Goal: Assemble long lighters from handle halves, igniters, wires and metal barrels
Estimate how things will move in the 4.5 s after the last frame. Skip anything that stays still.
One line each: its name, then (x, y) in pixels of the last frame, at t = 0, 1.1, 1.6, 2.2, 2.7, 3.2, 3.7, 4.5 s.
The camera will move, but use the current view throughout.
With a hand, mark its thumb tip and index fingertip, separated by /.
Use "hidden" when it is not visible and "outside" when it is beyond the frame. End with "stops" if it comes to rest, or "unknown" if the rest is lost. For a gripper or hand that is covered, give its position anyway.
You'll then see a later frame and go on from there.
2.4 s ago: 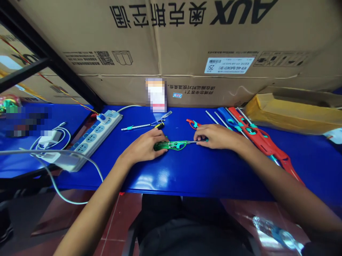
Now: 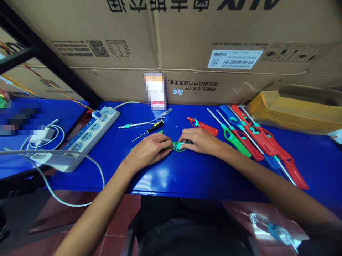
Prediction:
open green lighter body with metal barrel: (178, 146) (183, 113) stops
red handle half: (204, 127) (204, 127) (204, 127) (204, 127) (200, 124) (195, 132) (179, 142) (182, 140)
small teal trigger piece: (196, 122) (196, 122) (196, 122) (196, 122) (196, 122) (192, 131) (173, 141) (173, 138)
left hand: (173, 149)/(171, 150) (176, 116)/(176, 116) (174, 116)/(175, 112) (172, 117)/(174, 112) (171, 111)/(172, 105) (154, 125)/(153, 125) (163, 136)/(165, 134) (171, 137)/(171, 140)
right hand: (181, 146)/(180, 145) (184, 112)/(182, 112) (207, 110)/(206, 104) (221, 115)/(224, 118) (196, 124)/(201, 119) (193, 137)/(190, 132) (175, 148)/(172, 140) (180, 143)/(175, 138)

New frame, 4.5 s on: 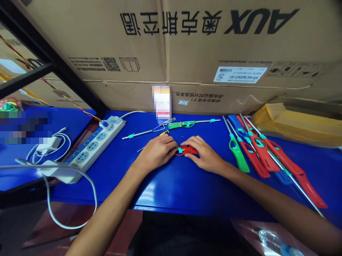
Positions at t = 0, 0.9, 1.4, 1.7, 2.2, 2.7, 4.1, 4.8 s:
red handle half: (188, 150) (184, 150) (189, 151) (191, 146) (192, 143) (190, 150) (183, 148) (178, 154)
green handle half: (159, 149) (159, 149) (159, 149) (151, 154) (158, 150) (165, 144) (210, 135) (210, 135)
small teal trigger piece: (181, 150) (181, 134) stops
left hand: (177, 148)/(177, 149) (147, 132)/(150, 129) (148, 135)/(149, 133) (164, 146)/(160, 145) (165, 154)/(162, 147) (171, 149)/(169, 141) (147, 131)/(151, 129) (155, 132)/(156, 133)
right hand: (186, 153)/(181, 148) (186, 152)/(182, 144) (192, 156)/(191, 153) (194, 150)/(191, 146) (194, 146)/(191, 141) (193, 153)/(188, 148) (189, 151)/(185, 148) (185, 160)/(174, 147)

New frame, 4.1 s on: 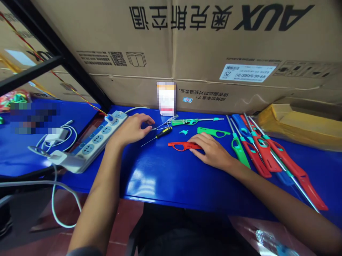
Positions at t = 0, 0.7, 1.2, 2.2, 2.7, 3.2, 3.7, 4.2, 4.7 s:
red handle half: (185, 146) (180, 150) stops
left hand: (150, 128)/(154, 126) (158, 129)/(158, 130) (156, 128)/(157, 130) (156, 129)/(156, 130) (156, 129)/(156, 130) (156, 130)/(156, 130) (147, 131)/(148, 131) (147, 125)/(150, 122) (132, 117)/(138, 115)
right hand: (191, 149)/(187, 146) (186, 157)/(177, 144) (185, 158)/(177, 146) (252, 144)/(258, 140) (226, 138)/(225, 136) (205, 130)/(202, 132) (189, 133)/(186, 134) (188, 133)/(185, 135) (192, 129)/(190, 134)

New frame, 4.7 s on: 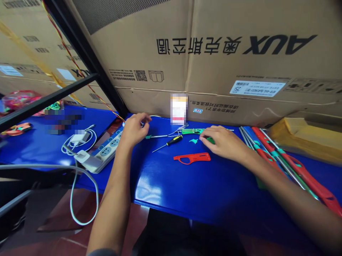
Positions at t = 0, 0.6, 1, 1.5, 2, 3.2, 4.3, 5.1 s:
metal barrel with wired igniter assembly: (164, 136) (170, 133) (171, 131) stops
left hand: (147, 123)/(152, 122) (166, 136)/(167, 135) (165, 135)/(167, 133) (167, 132)/(169, 132) stops
right hand: (203, 137)/(201, 142) (185, 130)/(180, 130) (183, 127)/(177, 127) (181, 131)/(177, 130) (182, 129)/(178, 132) (183, 123)/(178, 122) (182, 126)/(178, 126) (187, 131)/(186, 126)

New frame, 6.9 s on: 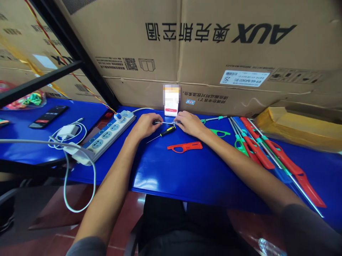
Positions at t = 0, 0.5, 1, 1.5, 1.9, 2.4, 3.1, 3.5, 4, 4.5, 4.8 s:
metal barrel with wired igniter assembly: (166, 123) (168, 120) (171, 137) (170, 135) (170, 135) (171, 139) (171, 139) (170, 138) (172, 139) (173, 142) (174, 139)
left hand: (160, 124)/(162, 124) (162, 122)/(165, 123) (167, 140)/(169, 142) (162, 137)/(165, 138) (163, 138)/(167, 138) (165, 141)/(168, 141) (166, 142)/(166, 140) (165, 142)/(164, 142) (164, 143)/(165, 143) (165, 144)/(166, 144) (167, 142)/(169, 144)
right hand: (177, 123)/(174, 124) (180, 120)/(176, 121) (185, 135)/(180, 136) (182, 136)/(176, 136) (183, 135)/(177, 136) (182, 136)/(180, 137) (183, 134)/(179, 135) (186, 133)/(182, 131) (186, 135)/(184, 135) (188, 143)/(187, 144) (189, 139)/(187, 141)

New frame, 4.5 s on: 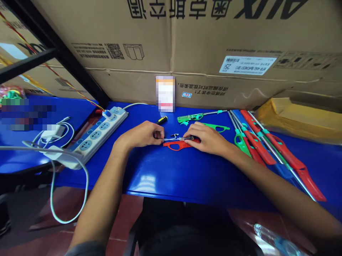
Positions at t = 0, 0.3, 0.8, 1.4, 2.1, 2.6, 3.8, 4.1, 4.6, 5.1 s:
red handle half: (181, 144) (181, 144) (181, 144) (181, 144) (181, 144) (181, 144) (187, 141) stops
metal barrel with wired igniter assembly: (169, 139) (170, 136) (169, 134) (172, 133) (173, 136) (176, 139) (174, 134) (176, 135) stops
left hand: (161, 142)/(162, 142) (163, 140)/(165, 141) (164, 140)/(165, 140) (175, 137)/(173, 135) (170, 136)/(173, 133) (177, 138)/(179, 138) (174, 136)/(175, 136) (176, 139)/(178, 139) (178, 142)/(179, 142) (178, 141)/(182, 141)
right hand: (185, 140)/(184, 141) (186, 136)/(184, 137) (183, 131)/(180, 131) (183, 129)/(181, 128) (182, 133)/(180, 134) (182, 137)/(181, 138) (193, 144)/(191, 141) (188, 143)/(186, 140) stops

